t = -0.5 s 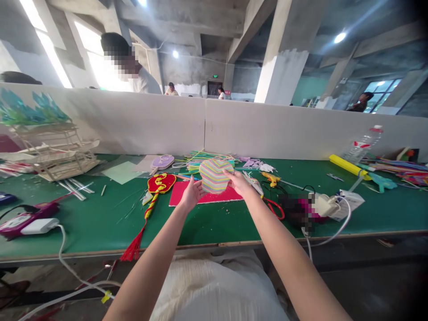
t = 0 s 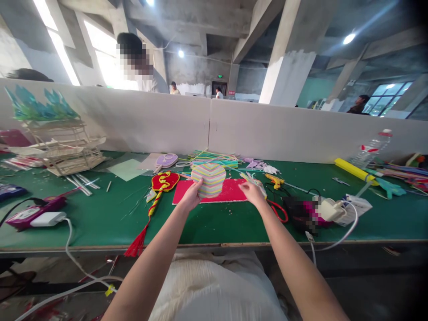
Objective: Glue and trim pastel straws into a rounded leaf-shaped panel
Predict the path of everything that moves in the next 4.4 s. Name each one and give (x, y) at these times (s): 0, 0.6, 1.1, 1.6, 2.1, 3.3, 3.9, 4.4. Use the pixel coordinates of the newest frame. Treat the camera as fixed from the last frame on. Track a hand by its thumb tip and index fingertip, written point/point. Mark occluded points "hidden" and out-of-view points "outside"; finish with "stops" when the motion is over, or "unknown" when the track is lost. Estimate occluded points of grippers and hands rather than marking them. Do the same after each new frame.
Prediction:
rounded pastel striped straw panel: (209, 179) (208, 181) (209, 179) (217, 181) (216, 197) (213, 189) (215, 192) (214, 193)
scissors with red and yellow handles: (276, 209) (266, 205) (255, 196) (244, 183) (233, 180) (241, 200) stops
left hand: (204, 179)/(208, 177) (198, 178)/(207, 176) (201, 178)/(207, 173) (200, 180)/(207, 180) (211, 188)/(210, 189) (215, 177)/(210, 183) (217, 181)/(212, 187) (214, 179)/(214, 184)
right hand: (239, 186)/(239, 187) (265, 210)/(270, 202) (248, 192)/(249, 194) (232, 182)/(236, 181) (226, 189)/(225, 181) (237, 196)/(235, 206) stops

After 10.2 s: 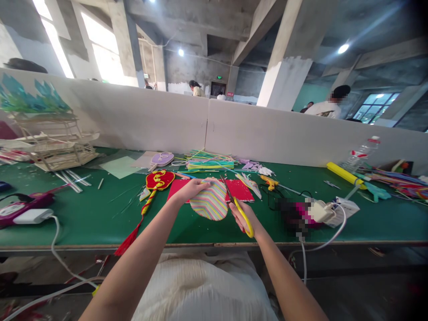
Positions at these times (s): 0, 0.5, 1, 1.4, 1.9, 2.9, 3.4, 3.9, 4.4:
scissors with red and yellow handles: (237, 204) (238, 205) (241, 202) (247, 200) (257, 205) stops
right hand: (228, 206)/(232, 210) (228, 205)/(233, 209) (232, 200)/(235, 203) (247, 200)/(246, 196) (228, 183)/(225, 186) (242, 185)/(242, 188) (231, 188)/(222, 181) (229, 189)/(224, 187) (224, 191)/(224, 191)

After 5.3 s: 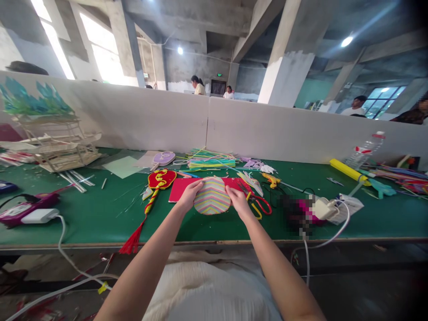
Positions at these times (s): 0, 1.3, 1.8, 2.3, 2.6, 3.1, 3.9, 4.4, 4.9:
rounded pastel striped straw panel: (212, 195) (211, 196) (211, 199) (211, 199) (207, 192) (202, 180) (217, 168) (224, 166) (222, 173)
left hand: (205, 182)/(209, 180) (190, 180)/(207, 185) (190, 181)/(207, 185) (194, 182)/(207, 186) (200, 189)/(200, 182) (185, 181)/(191, 180) (190, 181)/(203, 181) (190, 181)/(202, 181) (191, 171)/(205, 173)
right hand: (227, 187)/(222, 189) (222, 195)/(222, 190) (232, 187)/(222, 189) (225, 193)/(222, 190) (231, 188)/(226, 186) (211, 184)/(212, 179) (218, 160)/(218, 158) (223, 157)/(224, 156) (221, 164)/(221, 163)

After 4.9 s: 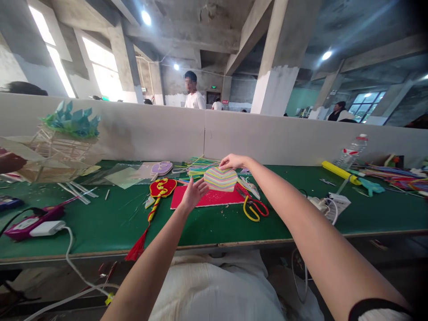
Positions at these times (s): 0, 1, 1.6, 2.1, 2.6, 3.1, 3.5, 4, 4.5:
rounded pastel striped straw panel: (221, 179) (213, 182) (207, 186) (201, 184) (198, 183) (201, 173) (197, 166) (202, 171) (206, 172)
scissors with red and yellow handles: (251, 203) (251, 203) (251, 203) (250, 201) (249, 200) (249, 199) (249, 201) (252, 204) (240, 177)
left hand: (191, 178)/(205, 179) (195, 168)/(208, 174) (206, 177)/(210, 176) (202, 174)/(204, 175) (198, 173)/(200, 172) (196, 164)/(199, 164) (193, 171)/(194, 167) (203, 176)/(200, 170) (208, 177)/(205, 171)

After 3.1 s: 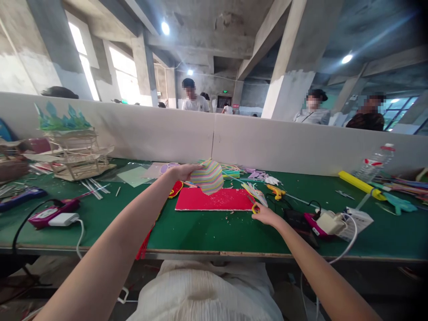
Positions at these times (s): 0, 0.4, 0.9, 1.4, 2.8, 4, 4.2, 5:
scissors with red and yellow handles: (255, 206) (256, 209) (258, 212) (247, 183) (234, 185) (233, 206) (232, 206) (230, 207)
left hand: (204, 167)/(206, 167) (200, 174)/(201, 169) (210, 179)/(206, 173) (214, 181)/(212, 174) (206, 184)/(204, 180) (205, 184)/(204, 180) (203, 183)/(202, 179) (206, 183)/(206, 179)
right hand: (251, 215)/(253, 205) (253, 213)/(255, 211) (258, 215)/(262, 211) (236, 180)/(239, 187) (227, 186)/(226, 188) (228, 204)/(224, 209) (225, 204)/(223, 211) (229, 201)/(221, 211)

